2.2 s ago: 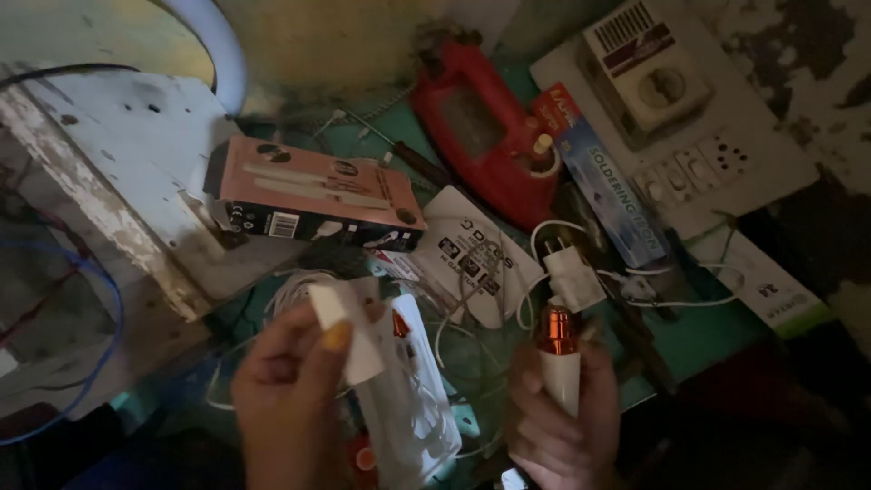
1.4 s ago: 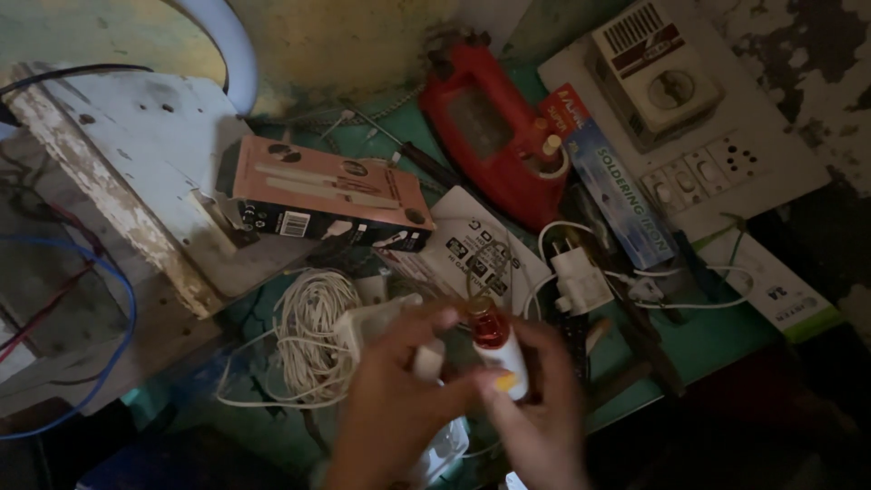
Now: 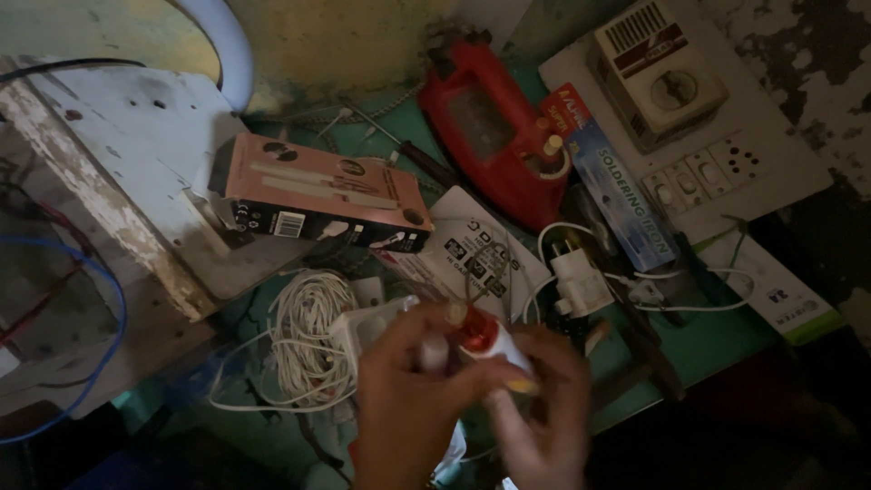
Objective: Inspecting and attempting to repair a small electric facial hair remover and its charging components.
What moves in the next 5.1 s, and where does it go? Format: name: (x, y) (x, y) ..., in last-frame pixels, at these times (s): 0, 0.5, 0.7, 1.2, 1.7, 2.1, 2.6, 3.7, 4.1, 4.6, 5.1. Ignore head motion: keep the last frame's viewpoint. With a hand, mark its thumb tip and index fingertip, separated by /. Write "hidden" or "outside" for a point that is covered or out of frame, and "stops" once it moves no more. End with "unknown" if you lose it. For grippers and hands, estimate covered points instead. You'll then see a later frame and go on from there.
white and copper facial hair remover: (498, 350) (504, 352) (510, 365) (505, 355) (491, 342) (489, 340) (506, 349) (534, 375) (540, 372) stops
white hair remover cap: (433, 354) (439, 363) (453, 390) hidden hidden hidden (423, 351) (420, 356) (419, 358) (413, 361) (410, 363)
left hand: (508, 366)/(481, 326) (508, 366)/(488, 309) (524, 388)/(507, 327) (519, 385)/(510, 329) (511, 363)/(499, 320) (509, 362)/(491, 314) (472, 342)/(449, 280) (437, 327)/(476, 299) (379, 317)/(449, 310) (374, 317)/(442, 321) (364, 320)/(438, 326)
right hand: (493, 381)/(534, 337) (530, 377)/(498, 340) (511, 378)/(502, 319) (522, 365)/(598, 314) (549, 378)/(545, 344) (538, 362)/(539, 327) (517, 381)/(502, 318) (552, 353)/(508, 363) (561, 348)/(519, 360) (561, 345)/(519, 360) (564, 358)/(522, 360)

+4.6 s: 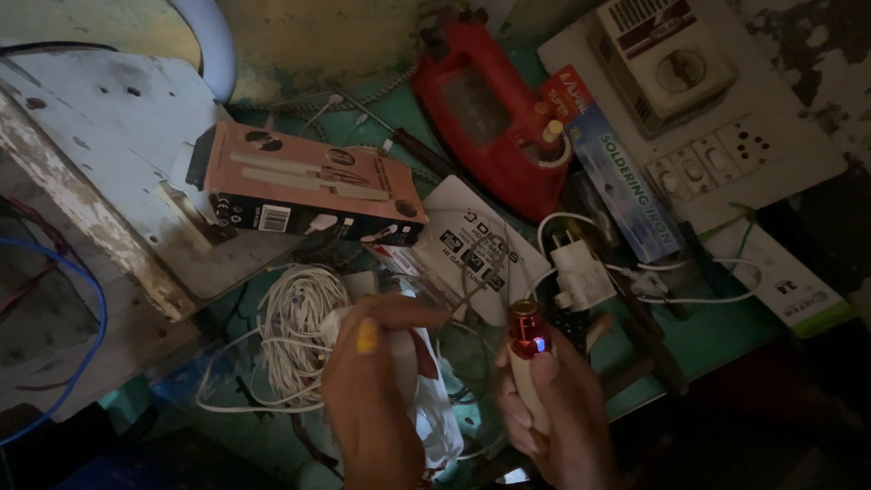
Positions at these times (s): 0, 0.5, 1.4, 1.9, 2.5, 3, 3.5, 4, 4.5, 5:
white and copper facial hair remover: (531, 370) (534, 373) (538, 368) (561, 364) (510, 365) (471, 380) (420, 382) (411, 396) (473, 380) (454, 410)
white hair remover cap: (401, 365) (398, 367) (381, 375) (328, 377) (333, 366) (336, 358) (310, 380) (333, 382) (325, 391) (355, 361)
white plastic packaging tray: (415, 387) (415, 387) (415, 387) (415, 387) (415, 387) (415, 387) (390, 389) (397, 384) (383, 398) (383, 398)
left hand: (360, 320)/(431, 322) (349, 324)/(427, 328) (315, 333)/(403, 338) (230, 344)/(293, 327) (298, 306)/(335, 318) (386, 325)/(373, 322) (349, 336)/(326, 348) (366, 345)/(357, 377) (281, 331)/(318, 342) (303, 314)/(328, 319)
right hand: (553, 345)/(510, 359) (556, 358)/(512, 360) (555, 343)/(514, 336) (578, 329)/(533, 340) (525, 324)/(503, 329) (486, 366)/(477, 341) (414, 392)/(426, 353) (403, 410)/(419, 360) (484, 349)/(465, 333) (456, 409)/(431, 384)

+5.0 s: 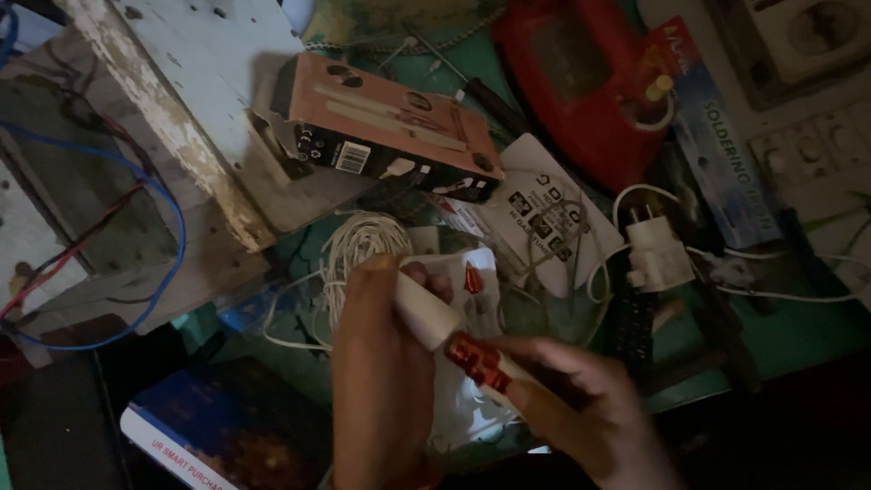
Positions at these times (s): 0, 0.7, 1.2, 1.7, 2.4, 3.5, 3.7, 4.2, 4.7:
white and copper facial hair remover: (512, 381) (543, 369) (544, 371) (553, 350) (585, 315) (446, 356) (444, 353) (449, 348) (441, 344)
white hair remover cap: (425, 312) (481, 303) (493, 323) (498, 295) (515, 282) (438, 290) (436, 287) (442, 292) (435, 288)
short white USB charging cable: (496, 366) (496, 366) (496, 366) (496, 366) (496, 366) (479, 308) (479, 307) (489, 345) (483, 341)
left hand: (381, 256)/(403, 266) (470, 285)/(486, 253) (501, 312)/(510, 296) (457, 285)/(426, 221) (391, 274)/(399, 267) (435, 298)/(420, 368) (447, 305)/(422, 368) (417, 302)/(410, 350) (453, 312)/(423, 353)
right hand: (517, 380)/(490, 351) (568, 323)/(517, 333) (569, 331)/(526, 354) (584, 341)/(536, 327) (631, 323)/(609, 306) (470, 365)/(462, 349) (456, 364)/(467, 340) (570, 331)/(566, 323) (538, 356)/(541, 371)

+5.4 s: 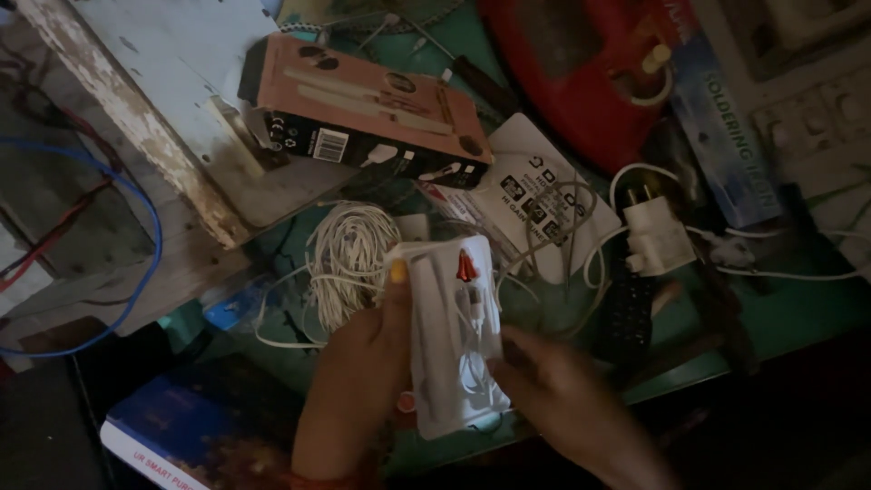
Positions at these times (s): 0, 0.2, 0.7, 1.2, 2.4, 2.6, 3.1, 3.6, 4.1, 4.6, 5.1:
white and copper facial hair remover: (435, 348) (437, 349) (438, 350) (440, 341) (443, 334) (450, 336) (465, 320) (464, 318) (469, 319) stops
white hair remover cap: (427, 289) (429, 289) (428, 290) (432, 272) (434, 257) (435, 248) (455, 246) stops
white plastic packaging tray: (450, 336) (452, 335) (453, 336) (459, 333) (466, 321) (470, 316) (486, 307) (486, 308) (491, 309) (494, 309) (494, 302)
short white USB charging cable: (474, 343) (475, 343) (476, 344) (486, 337) (498, 330) (502, 328) (518, 321) (517, 320) (522, 324) (525, 324) (530, 318)
left hand: (394, 268)/(407, 358) (394, 270)/(411, 358) (400, 265)/(413, 349) (397, 262)/(432, 349) (385, 244)/(427, 315) (449, 263)/(458, 302) (419, 245)/(456, 304) (410, 251)/(468, 301) (412, 263)/(461, 298) (413, 240)/(476, 311) (446, 254)/(486, 275)
right hand: (491, 364)/(476, 348) (496, 354)/(493, 371) (494, 358)/(486, 366) (504, 350)/(508, 366) (523, 355)/(528, 359) (527, 348)/(533, 353) (543, 336)/(545, 345) (542, 343)/(543, 344) (547, 341)/(554, 338) (551, 342)/(556, 341) (565, 340)/(566, 343)

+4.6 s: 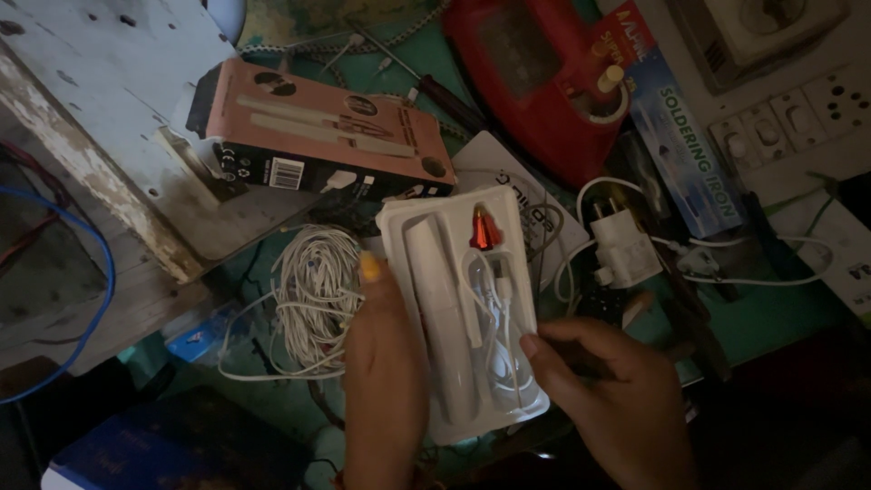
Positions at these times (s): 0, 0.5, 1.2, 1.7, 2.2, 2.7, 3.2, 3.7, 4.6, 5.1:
white and copper facial hair remover: (444, 327) (447, 326) (338, 328) (390, 312) (416, 315) (422, 321) (408, 333) (423, 333) (425, 327) (514, 301)
white hair remover cap: (427, 253) (425, 249) (281, 259) (343, 243) (384, 238) (396, 247) (387, 264) (411, 276) (400, 283) (475, 224)
white plastic packaging tray: (464, 314) (463, 307) (340, 289) (397, 286) (434, 284) (441, 294) (439, 312) (455, 319) (451, 305) (437, 312)
short white USB charging cable: (497, 327) (501, 320) (385, 300) (435, 291) (467, 302) (451, 287) (537, 336) (518, 350) (486, 372) (552, 315)
left hand: (371, 254)/(446, 318) (405, 265)/(451, 281) (259, 270)/(318, 232) (320, 252)/(376, 244) (361, 255)/(415, 279) (379, 260)/(420, 273) (369, 270)/(409, 289) (392, 305)/(400, 307) (379, 295)/(393, 304) (367, 302)/(365, 299)
right hand: (526, 341)/(531, 338) (540, 337)/(542, 338) (683, 298)/(682, 281) (784, 294)/(804, 279) (854, 312)/(844, 295) (461, 343)/(478, 310) (551, 305)/(548, 291) unknown

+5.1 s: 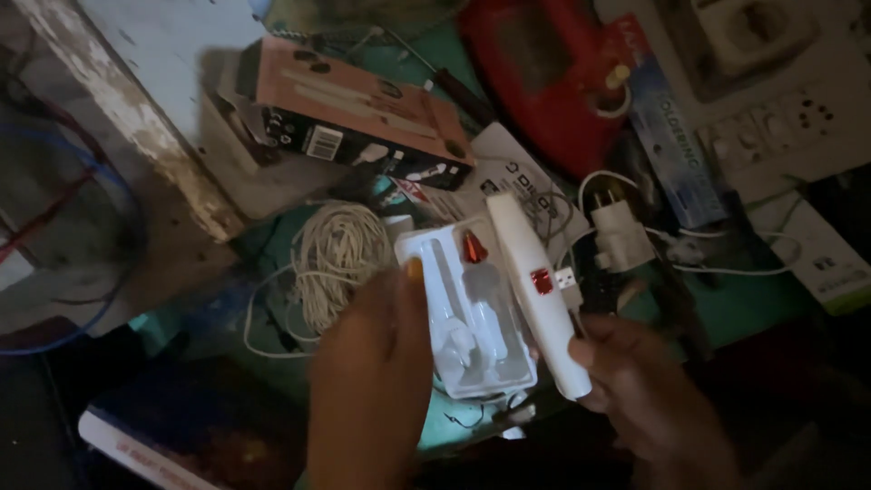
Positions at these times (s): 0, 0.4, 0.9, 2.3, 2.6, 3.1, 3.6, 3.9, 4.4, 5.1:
white and copper facial hair remover: (544, 302) (524, 295) (537, 308) (751, 408) (752, 422) (717, 384) (631, 360) (613, 360) (556, 346) (513, 325)
white hair remover cap: (513, 227) (502, 226) (494, 233) (787, 397) (789, 416) (710, 356) (627, 305) (611, 304) (495, 262) (458, 269)
short white USB charging cable: (578, 320) (582, 350) (647, 358) (791, 461) (778, 488) (721, 438) (703, 423) (687, 414) (669, 362) (587, 411)
left hand: (422, 282)/(414, 282) (503, 248)/(525, 235) (512, 311)/(514, 222) (763, 460)/(769, 408) (753, 450)/(774, 413) (732, 414)/(728, 408) (676, 370)/(686, 323) (663, 361)/(666, 320) (549, 266)/(556, 266) (419, 251)/(481, 264)
right hand: (569, 346)/(554, 355) (601, 323)/(575, 351) (731, 343)/(691, 348) outside/(849, 396) outside/(859, 435) (720, 371)/(680, 354) (712, 350)/(698, 323) (669, 361)/(677, 331) (700, 355)/(717, 340) (583, 420)/(584, 398)

